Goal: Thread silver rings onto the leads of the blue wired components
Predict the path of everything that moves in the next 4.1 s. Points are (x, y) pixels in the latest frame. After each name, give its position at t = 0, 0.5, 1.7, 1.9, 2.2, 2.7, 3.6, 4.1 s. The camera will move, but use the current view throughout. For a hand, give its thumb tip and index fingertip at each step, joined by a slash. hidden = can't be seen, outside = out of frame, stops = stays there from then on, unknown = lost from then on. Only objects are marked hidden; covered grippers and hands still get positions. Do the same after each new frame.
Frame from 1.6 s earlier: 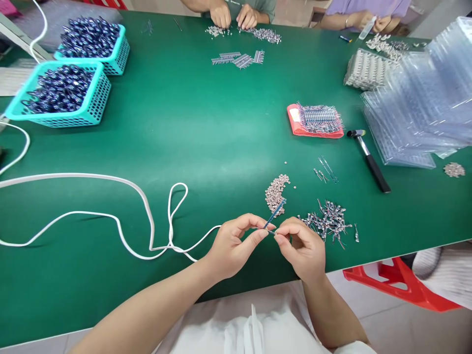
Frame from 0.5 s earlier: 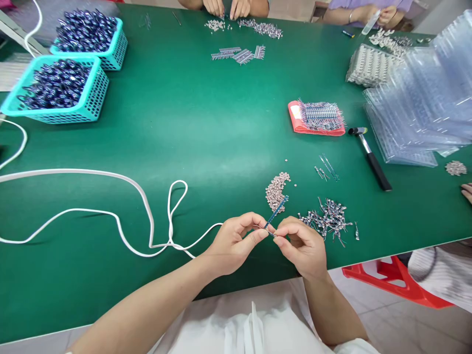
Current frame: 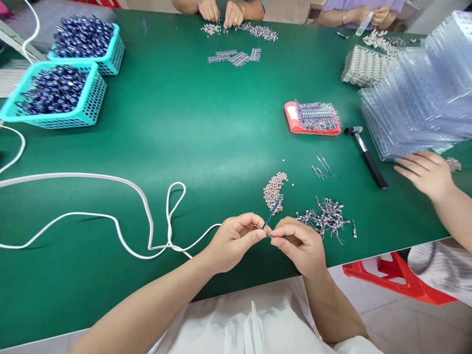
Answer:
thin blue wired component: (273, 211) (273, 212) (285, 217) (285, 217) (284, 218) (268, 205) (269, 229) (273, 216)

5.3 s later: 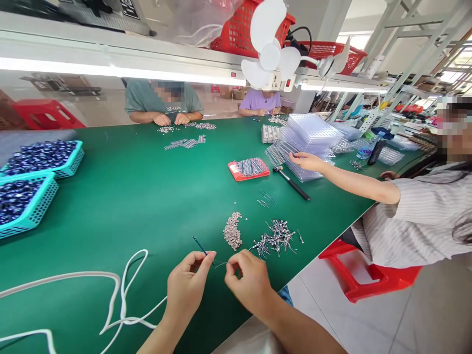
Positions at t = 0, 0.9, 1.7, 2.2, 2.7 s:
thin blue wired component: (201, 247) (213, 245) (223, 239) (239, 250) hidden
left hand: (217, 252)/(211, 263) (224, 255)/(222, 256) (234, 251)/(231, 252) (243, 263)/(240, 280) (219, 258)/(222, 250)

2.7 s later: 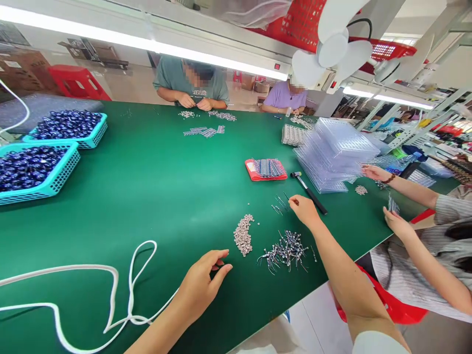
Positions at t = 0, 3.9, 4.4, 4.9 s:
strip of blue wired components: hidden hidden (263, 164) (207, 247)
strip of blue wired components: hidden hidden (272, 160) (218, 235)

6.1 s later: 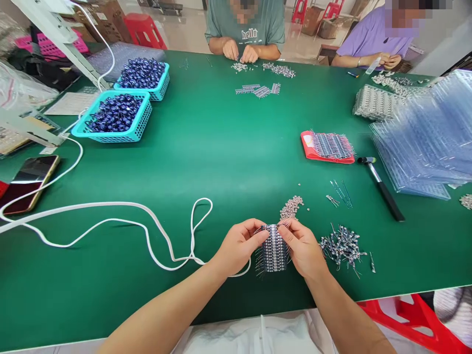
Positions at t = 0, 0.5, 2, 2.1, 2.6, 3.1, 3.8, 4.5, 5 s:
strip of blue wired components: (268, 249) (266, 251) (262, 241) (265, 237) (264, 240) (260, 231) (264, 226) (261, 223) (248, 243)
strip of blue wired components: (280, 248) (278, 249) (274, 240) (276, 236) (276, 239) (273, 231) (276, 226) (293, 212) (293, 216)
white cable: (192, 256) (192, 256) (192, 256) (192, 256) (192, 256) (192, 256) (192, 256) (192, 256) (159, 267)
left hand: (273, 232)/(270, 234) (271, 233)/(270, 233) (263, 220)/(264, 221) (268, 227)/(267, 222) (271, 231)/(266, 236) (264, 222)/(261, 227) (270, 231)/(267, 237) (269, 229)/(267, 230) (256, 249)/(250, 250)
right hand: (279, 228)/(275, 229) (278, 226)/(274, 230) (276, 230)/(271, 231) (278, 227)/(274, 230) (277, 229)/(270, 228) (277, 230)/(271, 226) (277, 230)/(271, 229) (291, 218)/(288, 217) (292, 225)/(290, 226)

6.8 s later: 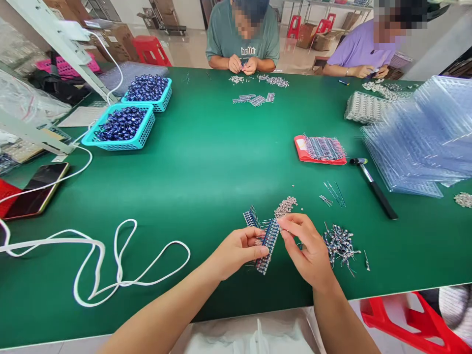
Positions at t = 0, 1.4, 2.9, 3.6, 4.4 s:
strip of blue wired components: (268, 246) (253, 242) (251, 246) (252, 243) (253, 242)
left hand: (273, 250)/(270, 242) (255, 228)/(253, 225) (258, 227)/(257, 230) (257, 227)/(257, 229) (256, 227)/(255, 227)
right hand: (286, 236)/(276, 223) (254, 257)/(259, 257) (288, 238)/(284, 240) (289, 244)/(282, 241) (291, 245)/(284, 240)

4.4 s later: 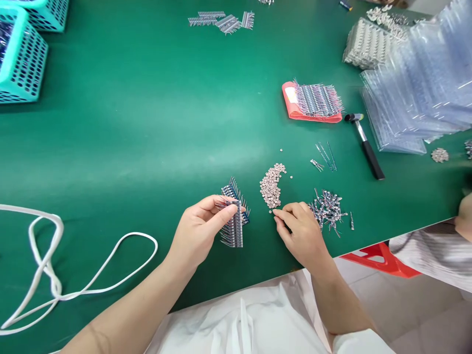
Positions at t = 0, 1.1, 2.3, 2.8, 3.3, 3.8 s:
strip of blue wired components: (234, 224) (233, 223) (233, 225) (232, 225) (239, 235) (246, 248)
left hand: (237, 206)/(236, 205) (237, 204)/(235, 204) (237, 205)/(237, 205) (236, 205)/(237, 205) (248, 220)/(251, 219) (252, 235)/(253, 234)
right hand: (279, 217)/(271, 213) (280, 218)/(272, 212) (270, 214)/(274, 217) (271, 212)/(272, 216) (273, 221)/(266, 226) (270, 227)/(264, 222)

